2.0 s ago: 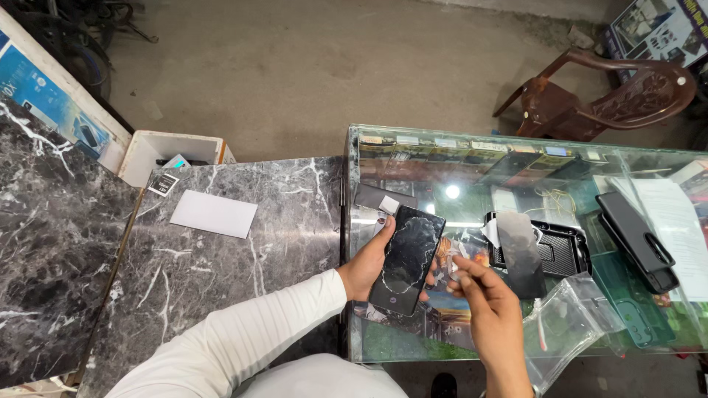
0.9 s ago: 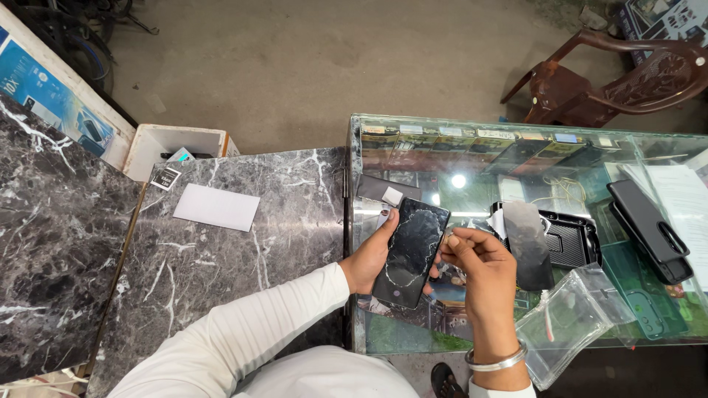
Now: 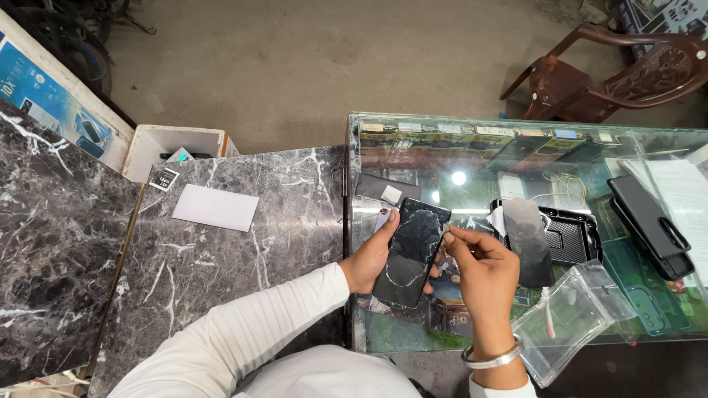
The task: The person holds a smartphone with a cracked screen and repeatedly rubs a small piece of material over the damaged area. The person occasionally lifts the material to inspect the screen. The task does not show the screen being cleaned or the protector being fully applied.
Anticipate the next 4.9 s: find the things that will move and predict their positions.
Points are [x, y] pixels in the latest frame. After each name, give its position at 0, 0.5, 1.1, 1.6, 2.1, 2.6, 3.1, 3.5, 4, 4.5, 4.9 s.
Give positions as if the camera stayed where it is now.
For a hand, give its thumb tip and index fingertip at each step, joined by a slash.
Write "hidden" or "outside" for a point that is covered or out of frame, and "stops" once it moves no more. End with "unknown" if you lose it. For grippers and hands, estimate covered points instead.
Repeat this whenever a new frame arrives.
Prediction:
black smartphone with cracked screen: [412, 254] [411, 253] [410, 253] [406, 257] [391, 256] [391, 255] [392, 254] [392, 254] [390, 256] stops
small thin piece of material: [446, 229] [446, 228] [440, 227] [440, 236] [430, 238] [426, 242] [426, 238] [424, 231] [421, 240] [440, 250] [426, 241]
left hand: [395, 207]/[440, 246] [391, 208]/[438, 239] [392, 212]/[436, 240] [387, 213]/[433, 251] [373, 212]/[419, 257] [373, 211]/[422, 251] [371, 212]/[419, 252] [371, 211]/[416, 256] [372, 220]/[408, 238] [369, 218]/[416, 261] [371, 224]/[414, 257]
right hand: [449, 236]/[451, 227] [450, 236]/[451, 227] [441, 238]/[446, 228] [442, 249]/[445, 235] [429, 248]/[425, 240] [426, 254]/[426, 247] [425, 249]/[425, 245] [426, 242]/[425, 232] [428, 252]/[425, 237] [438, 260]/[444, 250] [424, 256]/[425, 243]

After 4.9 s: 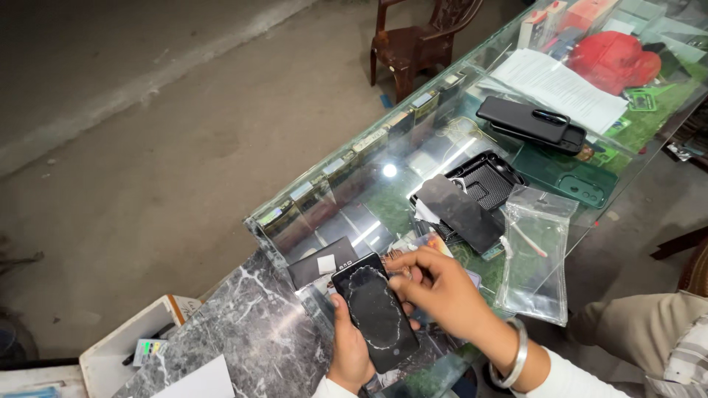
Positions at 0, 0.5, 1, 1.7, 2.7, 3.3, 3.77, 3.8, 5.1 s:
small thin piece of material: [388, 272] [388, 261] [421, 271] [425, 273] [462, 285] [398, 299] [394, 289] [393, 289] [387, 290]
left hand: [334, 295]/[392, 289] [339, 294]/[385, 293] [327, 286]/[394, 287] [328, 286]/[390, 285] [323, 288]/[385, 280] [328, 291]/[383, 283] [330, 292]/[378, 278] [330, 292]/[378, 278] [331, 287]/[385, 276]
right hand: [396, 287]/[389, 274] [389, 283]/[394, 275] [430, 296]/[430, 281] [441, 287]/[438, 281] [472, 295]/[467, 280] [407, 307]/[406, 298] [400, 298]/[398, 289] [400, 298]/[398, 290] [401, 294]/[391, 288]

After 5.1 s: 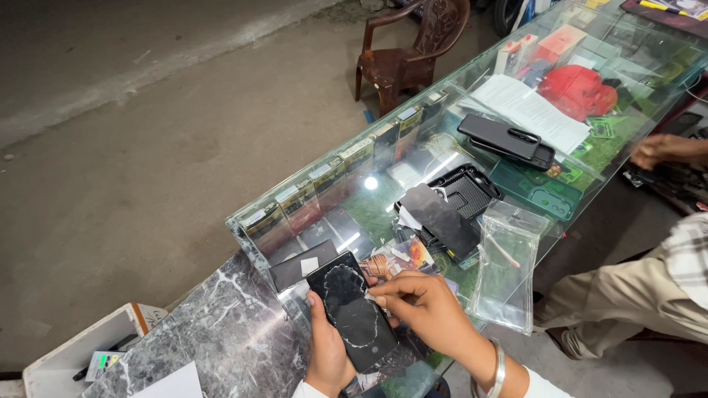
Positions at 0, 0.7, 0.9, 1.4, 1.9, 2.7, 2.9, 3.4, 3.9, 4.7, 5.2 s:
small thin piece of material: [368, 295] [375, 296] [377, 297] [382, 298] [380, 291] [436, 269] [429, 254] [397, 258] [395, 271] [365, 276] [354, 258]
left hand: [312, 290]/[367, 282] [322, 285]/[370, 284] [307, 296]/[351, 278] [302, 292]/[354, 276] [304, 288]/[368, 276] [298, 291]/[352, 273] [297, 293]/[351, 274] [300, 292]/[355, 273] [300, 292]/[355, 273] [306, 294]/[368, 283] [315, 295]/[373, 286]
right hand: [382, 300]/[372, 293] [366, 326]/[351, 322] [395, 304]/[384, 295] [398, 293]/[387, 293] [391, 296]/[383, 288] [446, 282]/[432, 257] [440, 262]/[433, 251] [404, 259]/[405, 254] [403, 279]/[395, 267] [375, 284]/[367, 278] [373, 264]/[362, 257]

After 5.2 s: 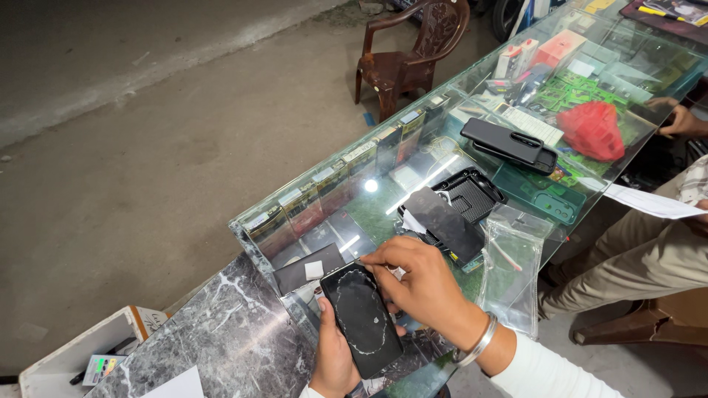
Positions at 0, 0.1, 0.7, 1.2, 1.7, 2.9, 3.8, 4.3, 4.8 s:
right hand: [378, 268]/[367, 261] [371, 271]/[364, 261] [376, 276]/[361, 267] [358, 308]/[337, 296] [368, 270]/[361, 263] [374, 287]/[350, 275] [368, 277]/[358, 267] [373, 306]/[344, 285] [368, 270]/[359, 265]

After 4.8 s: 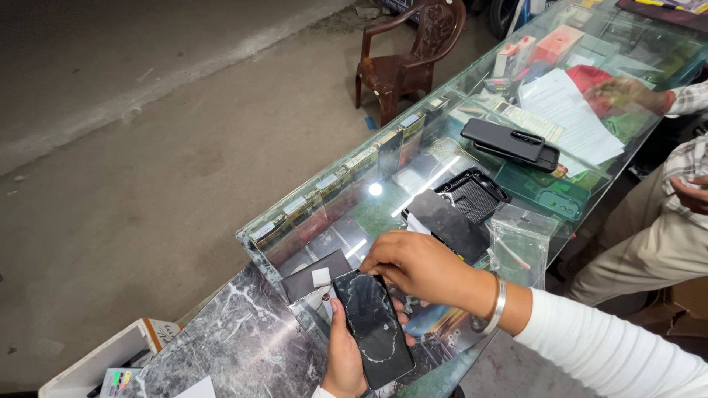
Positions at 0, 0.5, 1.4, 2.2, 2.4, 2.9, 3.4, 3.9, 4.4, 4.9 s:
black smartphone with cracked screen: [373, 328] [373, 333] [373, 333] [373, 332] [375, 332] [374, 333] [371, 324] [358, 323] [345, 312] [338, 295]
small thin piece of material: [363, 273] [354, 278] [354, 279] [353, 279] [356, 278] [357, 288] [378, 266] [365, 267] [359, 274] [411, 284]
left hand: [330, 301]/[385, 295] [332, 302]/[389, 304] [335, 303]/[387, 300] [333, 300]/[387, 301] [335, 300]/[388, 302] [334, 301]/[389, 303] [331, 300]/[385, 295] [316, 300]/[371, 288] [311, 283]/[362, 272] [314, 272]/[363, 263]
right hand: [375, 275]/[365, 270] [378, 292]/[359, 276] [381, 289]/[358, 276] [385, 288]/[357, 277] [389, 287]/[360, 275] [383, 306]/[361, 292] [388, 274]/[374, 256] [374, 281]/[366, 269] [369, 284]/[362, 278] [418, 290]/[412, 281]

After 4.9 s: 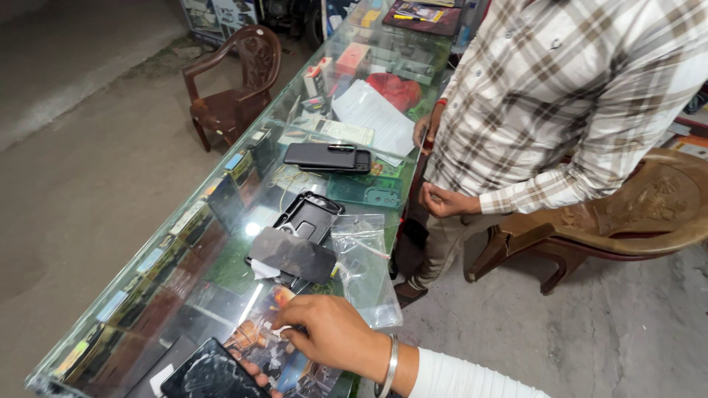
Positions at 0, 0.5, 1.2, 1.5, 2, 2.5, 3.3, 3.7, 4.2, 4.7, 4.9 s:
black smartphone with cracked screen: [216, 376] [196, 354] [199, 362] [204, 375] [248, 394] [252, 396] outside [247, 394] [250, 396] stops
small thin piece of material: [280, 331] [454, 187] [409, 232] [386, 255] [258, 343] [248, 334] [233, 343] [229, 348] [238, 343] stops
left hand: [175, 366]/[236, 325] [174, 353]/[235, 316] [174, 356]/[234, 317] [168, 368]/[228, 326] [184, 396]/[261, 351] [193, 395]/[263, 351] [203, 387]/[270, 359] [187, 393]/[260, 355] [191, 396]/[255, 351] [201, 393]/[260, 354] [199, 388]/[269, 362]
right hand: [288, 333]/[280, 326] [441, 184]/[438, 169] [450, 185]/[438, 189] [396, 256]/[392, 250] [273, 342]/[272, 337] [260, 340]/[251, 334] [250, 331]/[240, 338] [244, 345]/[236, 347] [252, 339]/[244, 338] [260, 335]/[248, 341] [260, 339]/[247, 345]

